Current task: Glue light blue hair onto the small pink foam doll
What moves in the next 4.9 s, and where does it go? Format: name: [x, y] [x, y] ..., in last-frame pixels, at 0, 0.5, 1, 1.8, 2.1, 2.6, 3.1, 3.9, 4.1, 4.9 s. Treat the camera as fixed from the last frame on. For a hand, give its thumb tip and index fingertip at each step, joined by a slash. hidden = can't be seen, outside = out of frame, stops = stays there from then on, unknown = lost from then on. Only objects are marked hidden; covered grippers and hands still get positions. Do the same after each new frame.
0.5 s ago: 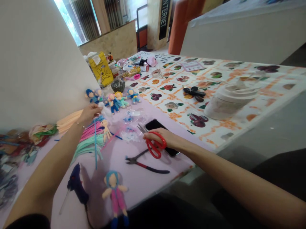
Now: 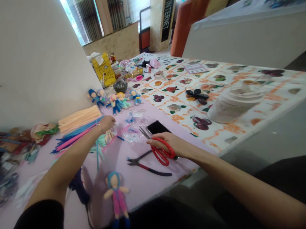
small pink doll with light blue hair: [118, 197] [118, 197] [118, 197] [118, 197] [118, 197] [118, 197] [118, 197] [117, 195] [116, 194] outside
red-handled scissors: [158, 146] [156, 141] [152, 139] [163, 142] [187, 125] [188, 127] [180, 134] [180, 136] [180, 136] hidden
dark blue hot glue gun: [78, 185] [78, 185] [78, 185] [78, 185] [78, 185] [78, 185] [78, 185] [78, 185] [78, 185] [78, 177]
left hand: [117, 121]/[117, 118] [118, 121]/[117, 118] [134, 124]/[135, 127] [134, 119]/[130, 117] [131, 122]/[129, 119] [114, 114]/[115, 111] [106, 115]/[107, 110] [109, 184]/[106, 170] [110, 182]/[108, 170] outside/[38, 206]
right hand: [144, 142]/[156, 148] [144, 136]/[149, 146] [142, 130]/[139, 134] [156, 125]/[149, 139] [173, 126]/[179, 126] [184, 128]/[186, 127] [174, 131]/[172, 130] [135, 174]/[134, 175] [130, 173]/[130, 175] [73, 190]/[79, 166]

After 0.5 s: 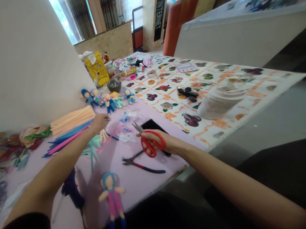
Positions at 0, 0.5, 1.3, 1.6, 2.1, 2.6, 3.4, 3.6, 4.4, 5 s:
small pink doll with light blue hair: [113, 198] [113, 198] [113, 198] [113, 198] [113, 198] [113, 198] [113, 195] [113, 194] outside [67, 205]
red-handled scissors: [149, 139] [146, 137] [157, 140] [179, 122] [181, 124] [173, 131] [173, 133] [173, 133] hidden hidden
dark blue hot glue gun: [72, 189] [72, 189] [72, 189] [72, 189] [72, 189] [72, 189] [72, 189] [72, 189] [72, 180] [81, 195]
left hand: [113, 120]/[112, 118] [128, 124]/[130, 126] [128, 119]/[125, 117] [126, 121]/[123, 118] [109, 114]/[109, 110] [100, 115]/[101, 110] [105, 184]/[102, 171] [106, 182]/[103, 170] outside/[30, 213] [55, 200]/[56, 186]
right hand: [138, 135]/[144, 144] [137, 129]/[133, 133] [149, 123]/[143, 138] [166, 124]/[172, 124] [177, 126]/[178, 124] [167, 128]/[166, 127] [130, 173]/[130, 174] [125, 173]/[125, 174] [68, 193]/[73, 168] [73, 205]/[76, 203]

